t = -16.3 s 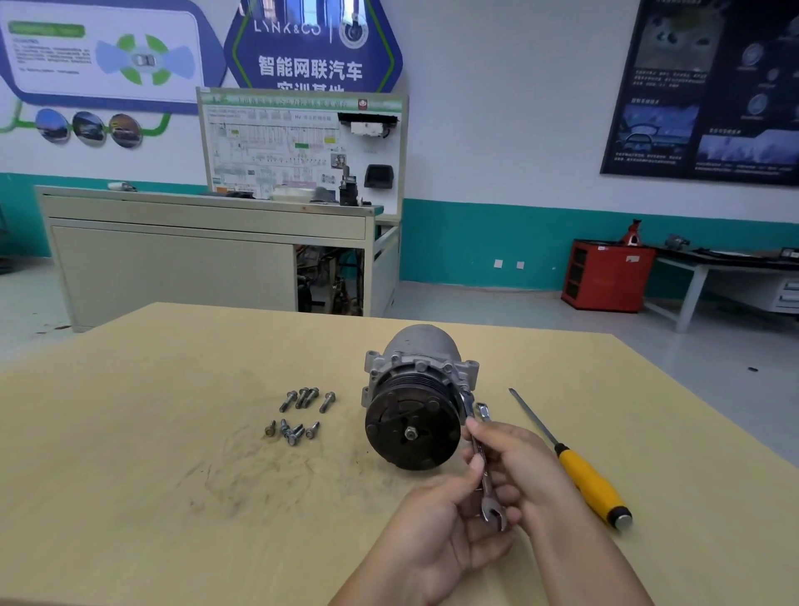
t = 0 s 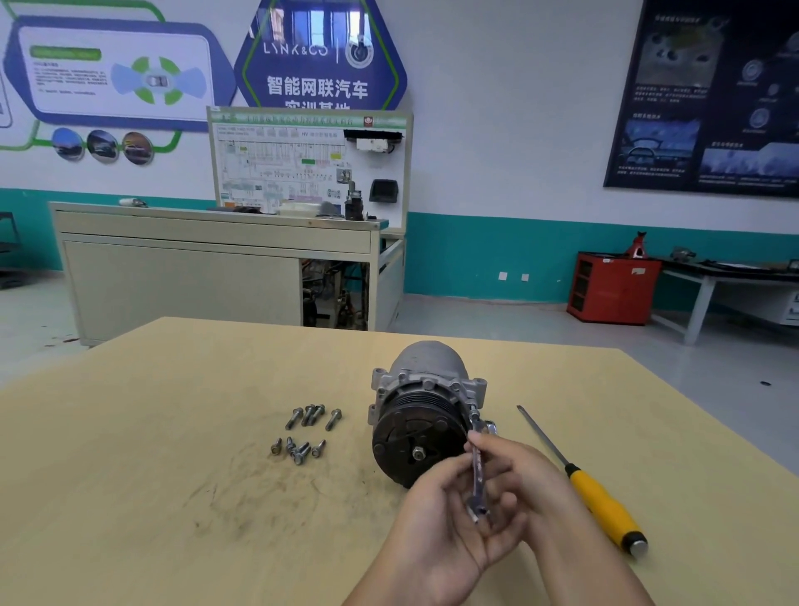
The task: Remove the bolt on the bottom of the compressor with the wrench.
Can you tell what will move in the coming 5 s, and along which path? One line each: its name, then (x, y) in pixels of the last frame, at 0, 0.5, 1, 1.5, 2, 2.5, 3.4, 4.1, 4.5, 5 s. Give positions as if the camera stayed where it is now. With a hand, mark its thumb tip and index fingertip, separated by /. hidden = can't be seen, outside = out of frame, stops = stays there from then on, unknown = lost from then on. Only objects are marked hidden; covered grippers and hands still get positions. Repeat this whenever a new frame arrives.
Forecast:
silver open-end wrench: (477, 465) (483, 490) (496, 480) (504, 477) (531, 472) (546, 498) (536, 519) (559, 492) (551, 490) (518, 458)
silver hex-head bolt: hidden hidden hidden hidden hidden hidden (382, 437) (316, 457) (286, 467) (287, 467)
left hand: (487, 462)/(521, 477) (487, 471)/(516, 501) (500, 467)/(536, 495) (476, 468)/(469, 489) (479, 424)/(476, 395) (477, 464)/(488, 441) (381, 441)/(382, 432) (281, 459)/(280, 451) (287, 459)/(280, 439) (369, 379)/(356, 361)

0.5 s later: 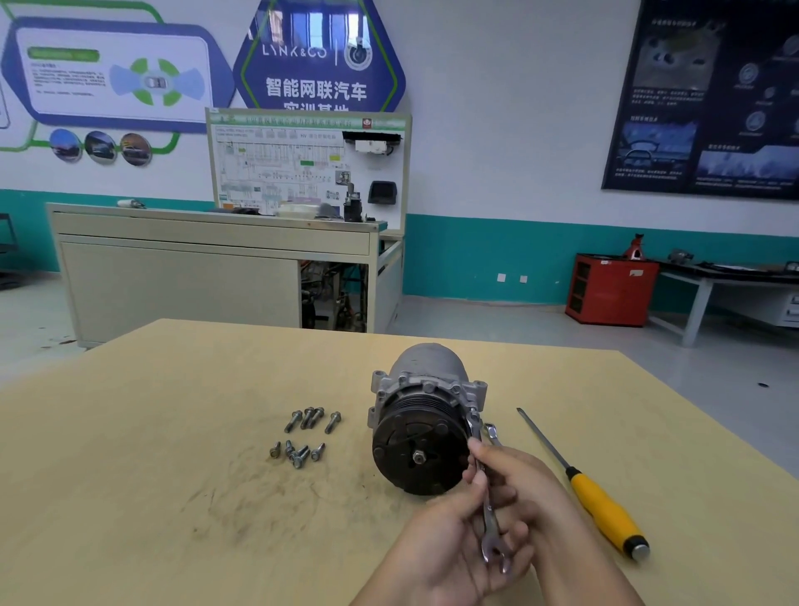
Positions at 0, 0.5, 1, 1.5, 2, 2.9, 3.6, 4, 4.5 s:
silver open-end wrench: (484, 494) (498, 484) (505, 481) (533, 476) (548, 502) (538, 522) (561, 495) (552, 493) (519, 461)
silver hex-head bolt: hidden hidden hidden hidden hidden (383, 440) (316, 461) (285, 470) (286, 470)
left hand: (488, 475)/(518, 505) (501, 471)/(539, 499) (477, 471)/(471, 492) (480, 427)/(477, 398) (478, 467)/(489, 443) (382, 444)/(383, 435) (280, 462)/(279, 454) (287, 462)/(279, 442) (369, 381)/(356, 363)

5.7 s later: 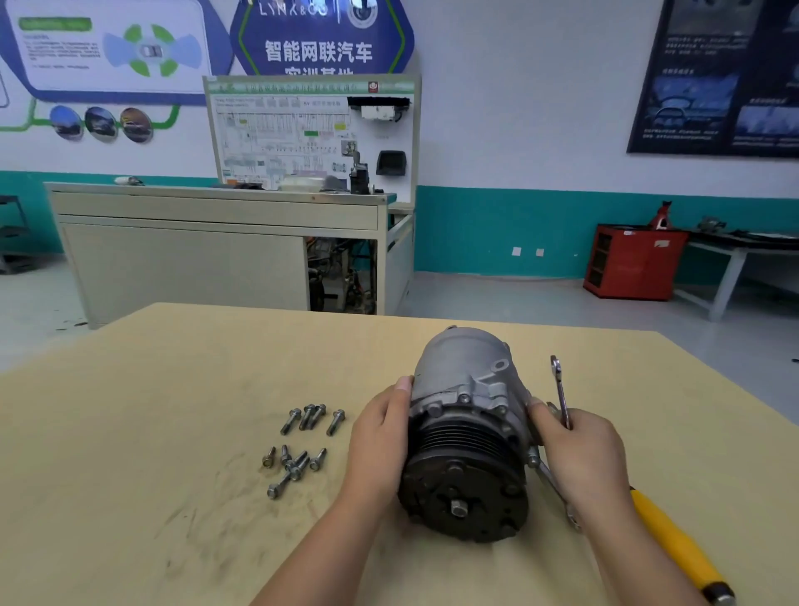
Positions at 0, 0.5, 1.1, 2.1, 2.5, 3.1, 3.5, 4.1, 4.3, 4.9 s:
silver open-end wrench: (566, 419) (560, 411) (559, 418) (486, 435) (520, 431) (552, 448) (576, 463) (543, 545) (520, 544) (526, 513)
gray compressor with black pulley: (466, 430) (468, 433) (473, 436) (404, 429) (438, 418) (448, 413) stops
left hand: (401, 375)/(429, 390) (482, 404)/(470, 366) (505, 381)/(478, 350) (359, 358)/(373, 351) (413, 362)/(409, 344) (355, 391)/(382, 386) (483, 478)/(491, 467) (543, 492)/(557, 513) (503, 468)/(536, 515) (520, 480)/(551, 527)
right hand: (530, 393)/(557, 441) (525, 395)/(563, 444) (529, 393)/(557, 446) (463, 428)/(461, 446) (488, 417)/(494, 441) (547, 412)/(531, 421) (578, 419)/(561, 442) (522, 508)/(487, 513) (502, 527)/(480, 594) (529, 529)/(518, 596)

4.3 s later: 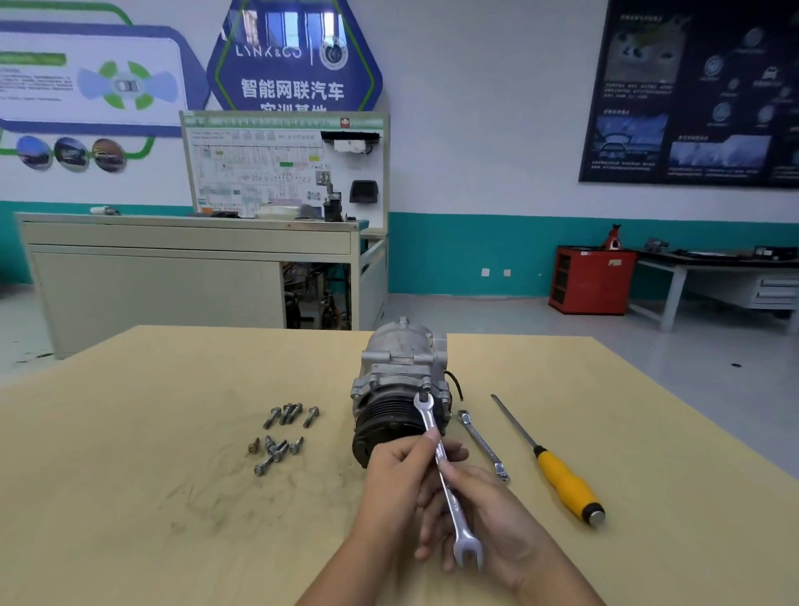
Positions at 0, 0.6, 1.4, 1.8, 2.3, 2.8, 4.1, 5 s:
silver open-end wrench: (446, 475) (451, 456) (455, 457) (451, 454) (451, 452) (455, 453) (424, 454) (436, 459)
left hand: (436, 427)/(460, 458) (450, 436)/(471, 468) (457, 439)/(442, 492) (453, 439)/(480, 466) (452, 435)/(475, 481) (453, 430)/(468, 477) (430, 428)/(452, 459) (434, 438)/(454, 463)
right hand: (431, 462)/(414, 507) (452, 464)/(440, 506) (461, 458)/(436, 503) (454, 462)/(435, 497) (459, 458)/(446, 500) (461, 454)/(460, 506) (417, 465)/(397, 477) (427, 467)/(433, 508)

